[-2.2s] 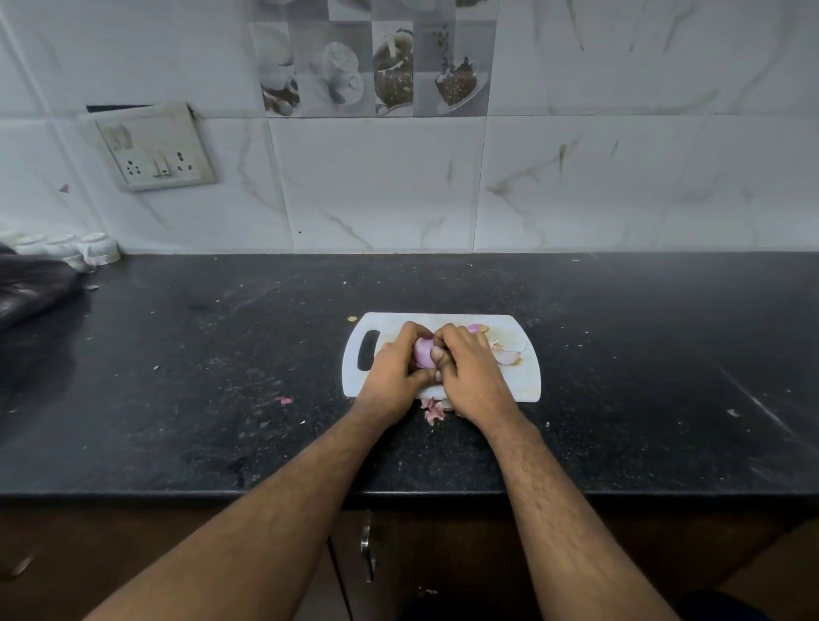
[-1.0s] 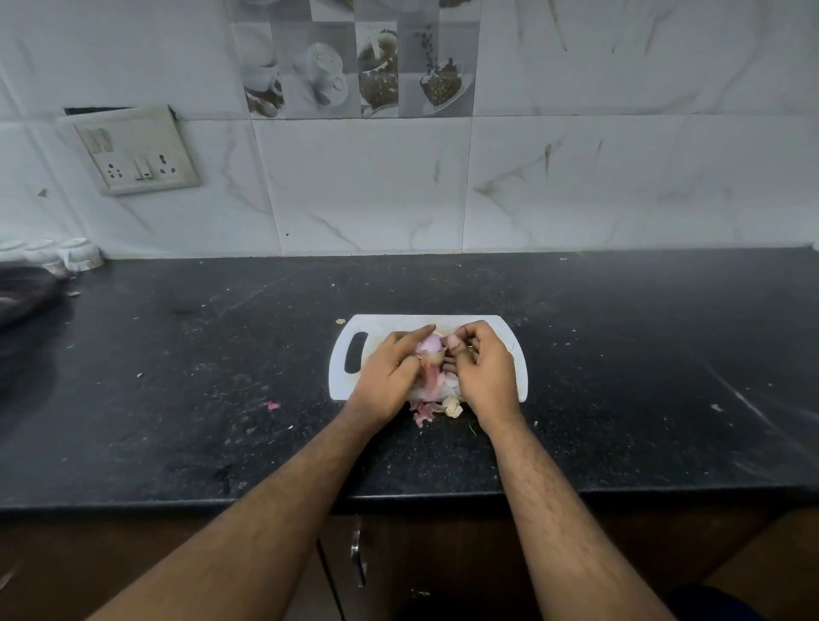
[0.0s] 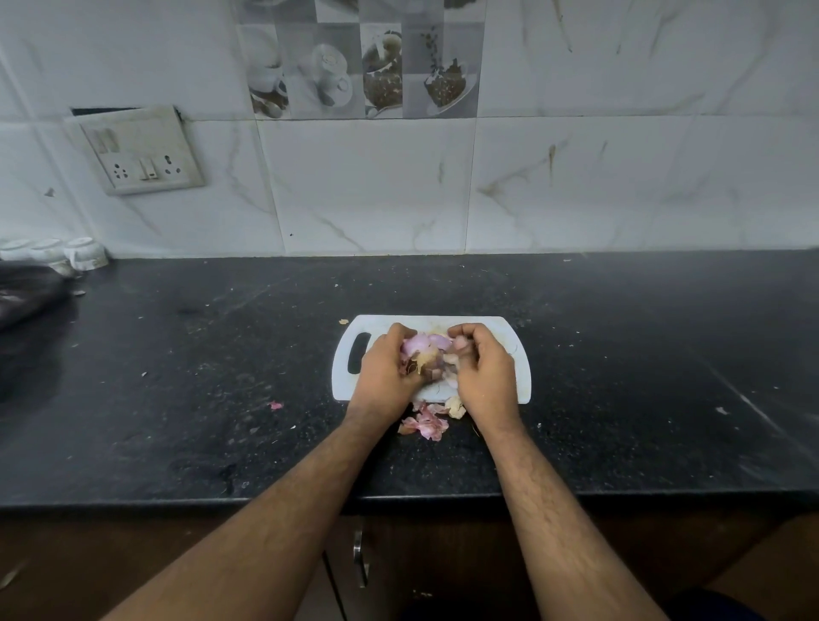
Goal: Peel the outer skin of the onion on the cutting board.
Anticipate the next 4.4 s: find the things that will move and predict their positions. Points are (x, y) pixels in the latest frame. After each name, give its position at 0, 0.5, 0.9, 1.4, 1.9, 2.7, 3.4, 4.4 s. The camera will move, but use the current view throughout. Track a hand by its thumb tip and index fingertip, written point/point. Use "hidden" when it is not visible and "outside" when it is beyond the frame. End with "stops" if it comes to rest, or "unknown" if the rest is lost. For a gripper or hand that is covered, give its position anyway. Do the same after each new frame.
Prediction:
left hand: (443, 370)/(417, 345) (433, 367)/(424, 342) (433, 372)/(431, 337) (437, 367)/(427, 346) (422, 361)/(410, 365) (443, 372)/(422, 332) (438, 362)/(421, 346) (433, 356)/(433, 344)
right hand: (462, 340)/(450, 333) (430, 347)/(434, 338) (434, 345)/(436, 345) (437, 346)/(433, 352) (435, 364)/(428, 370) (446, 352)/(431, 337) (454, 350)/(439, 338) (450, 355)/(438, 350)

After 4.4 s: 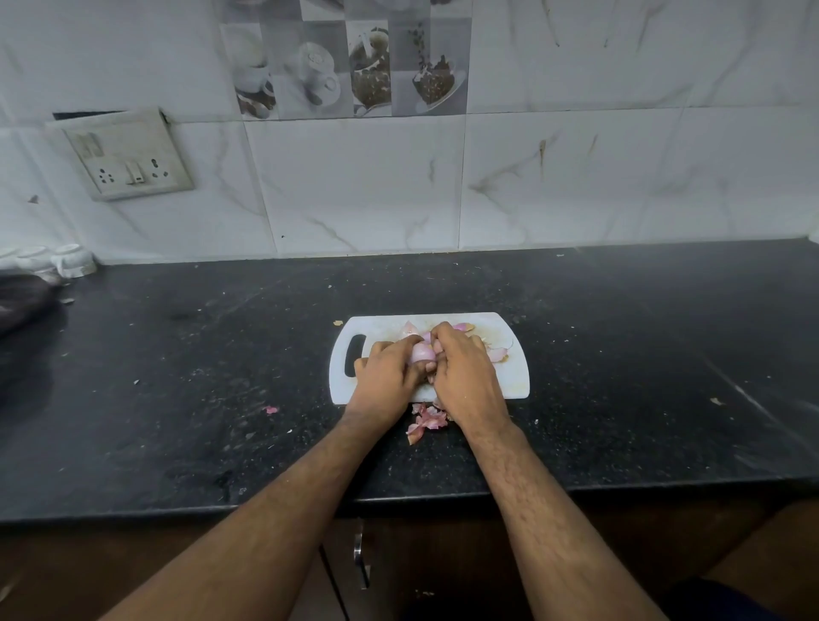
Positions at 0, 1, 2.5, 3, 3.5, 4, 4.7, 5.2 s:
left hand: (429, 355)/(428, 343) (419, 350)/(421, 339) (441, 367)/(422, 352) (434, 370)/(425, 340) (432, 369)/(425, 340) (442, 378)/(419, 343) (433, 378)/(423, 348) (438, 383)/(419, 350)
right hand: (446, 354)/(433, 349) (445, 352)/(432, 336) (442, 334)/(440, 344) (431, 349)/(425, 337) (443, 352)/(430, 343) (430, 350)/(429, 346) (441, 368)/(432, 346) (464, 350)/(449, 338)

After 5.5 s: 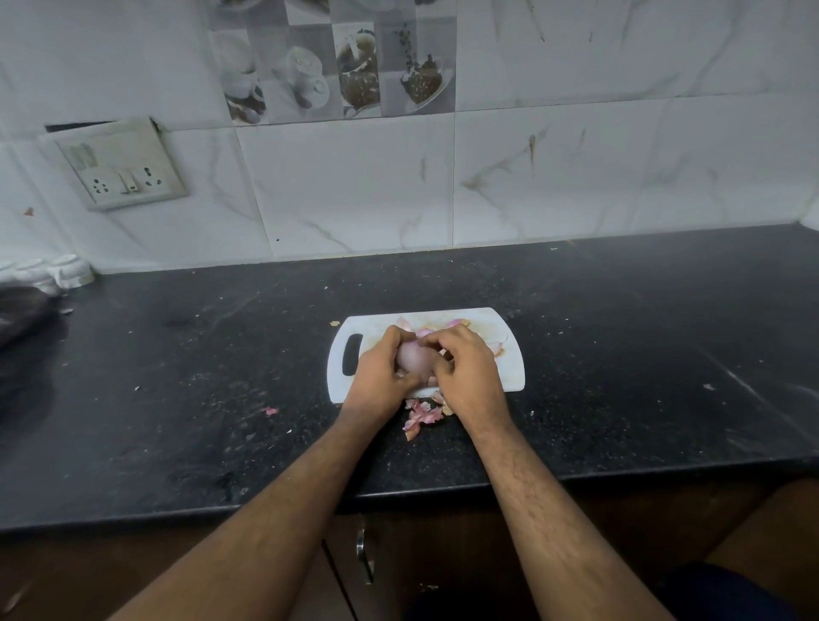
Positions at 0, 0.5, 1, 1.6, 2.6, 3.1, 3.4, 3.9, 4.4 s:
left hand: (438, 379)/(418, 350) (440, 372)/(425, 348) (433, 376)/(424, 340) (437, 377)/(422, 338) (439, 382)/(421, 343) (439, 374)/(431, 348) (438, 371)/(426, 346) (436, 370)/(426, 346) (424, 366)/(423, 353)
right hand: (426, 345)/(422, 337) (434, 344)/(428, 340) (438, 367)/(426, 354) (426, 348)/(424, 342) (442, 349)/(433, 355) (457, 340)/(444, 343) (445, 345)/(436, 337) (428, 349)/(430, 346) (440, 363)/(437, 348)

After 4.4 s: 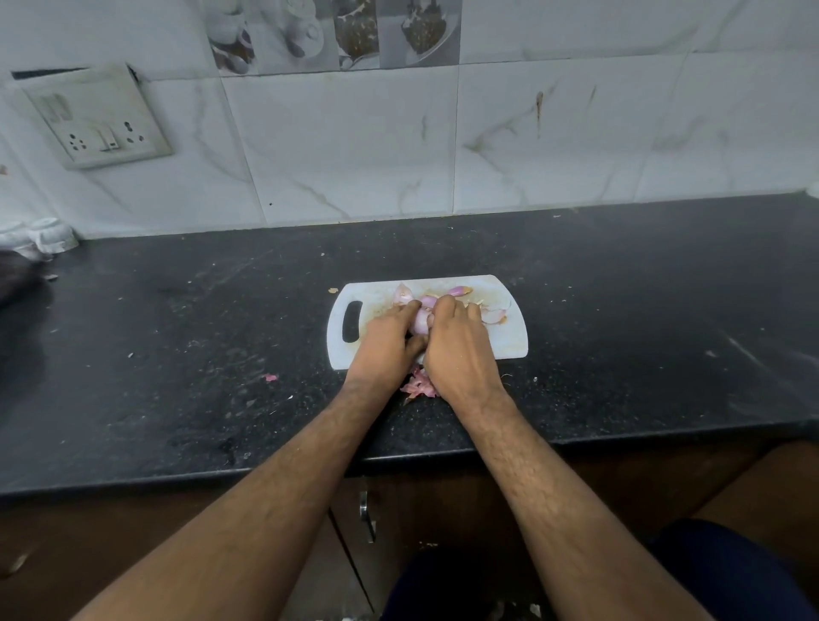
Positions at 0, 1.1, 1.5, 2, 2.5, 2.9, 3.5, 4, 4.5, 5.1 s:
left hand: (426, 333)/(425, 320) (430, 326)/(428, 325) (428, 331)/(425, 326) (433, 330)/(431, 316) (438, 334)/(429, 302) (435, 333)/(427, 309) (439, 337)/(427, 306) (427, 345)/(425, 312) (438, 347)/(424, 314) (435, 343)/(412, 313)
right hand: (443, 330)/(440, 315) (430, 314)/(434, 308) (437, 318)/(433, 320) (448, 316)/(441, 316) (446, 308)/(444, 312) (438, 312)/(435, 313) (442, 308)/(439, 301) (437, 320)/(435, 311) (447, 329)/(443, 329) (435, 316)/(435, 312)

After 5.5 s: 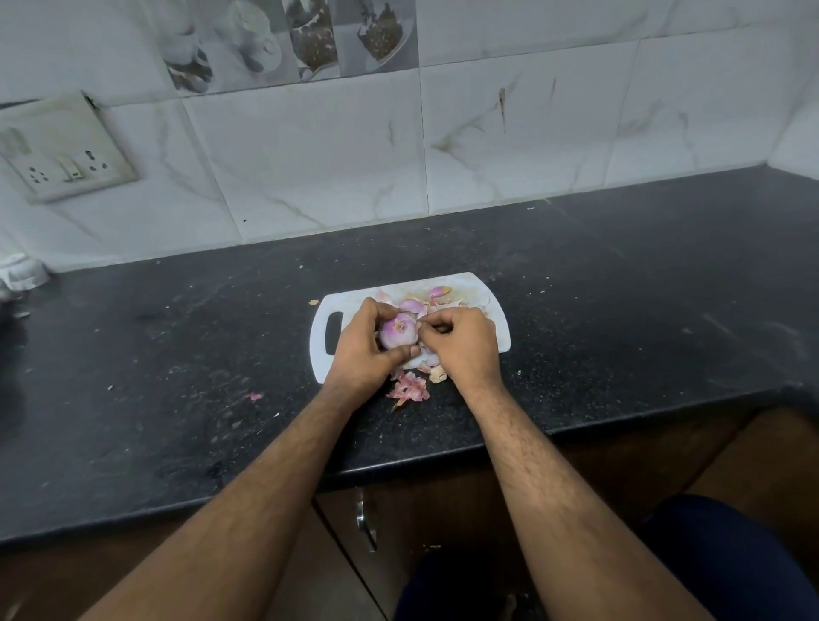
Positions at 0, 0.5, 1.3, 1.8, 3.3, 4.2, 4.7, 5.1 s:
small red onion: (398, 332) (398, 331) (384, 323) (399, 325) (418, 321) (430, 307) (415, 321) (413, 327)
left hand: (419, 351)/(398, 320) (415, 347)/(395, 322) (404, 336)/(384, 314) (419, 342)/(398, 313) (394, 329)/(401, 325) (377, 327)/(384, 313) (395, 313)/(393, 324) (388, 317)/(390, 328)
right hand: (418, 326)/(420, 322) (431, 328)/(429, 334) (434, 321)/(422, 313) (408, 321)/(404, 311) (404, 343)/(411, 304) (413, 324)/(432, 290) (398, 336)/(402, 302) (391, 340)/(396, 305)

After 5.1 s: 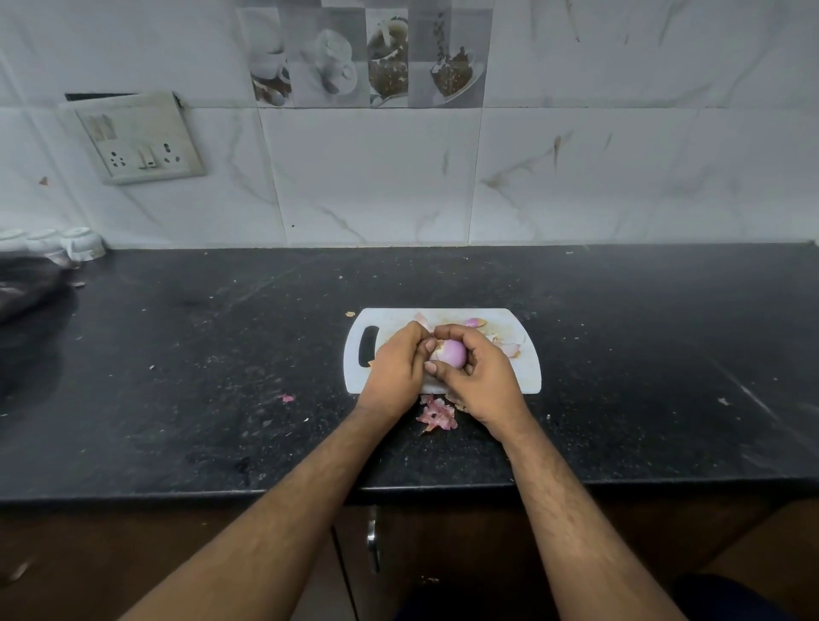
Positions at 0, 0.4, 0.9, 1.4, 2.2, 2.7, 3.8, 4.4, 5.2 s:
left hand: (426, 341)/(427, 352) (420, 337)/(423, 354) (425, 365)/(432, 335) (450, 365)/(444, 327) (449, 364)/(437, 336) (450, 368)/(443, 337) (450, 365)/(446, 341) (460, 369)/(450, 344) (455, 380)/(445, 344)
right hand: (427, 365)/(436, 331) (430, 363)/(431, 324) (448, 346)/(447, 329) (449, 342)/(449, 337) (479, 353)/(467, 326) (456, 343)/(450, 345) (449, 344)/(449, 341) (474, 347)/(468, 342) (463, 339)/(457, 345)

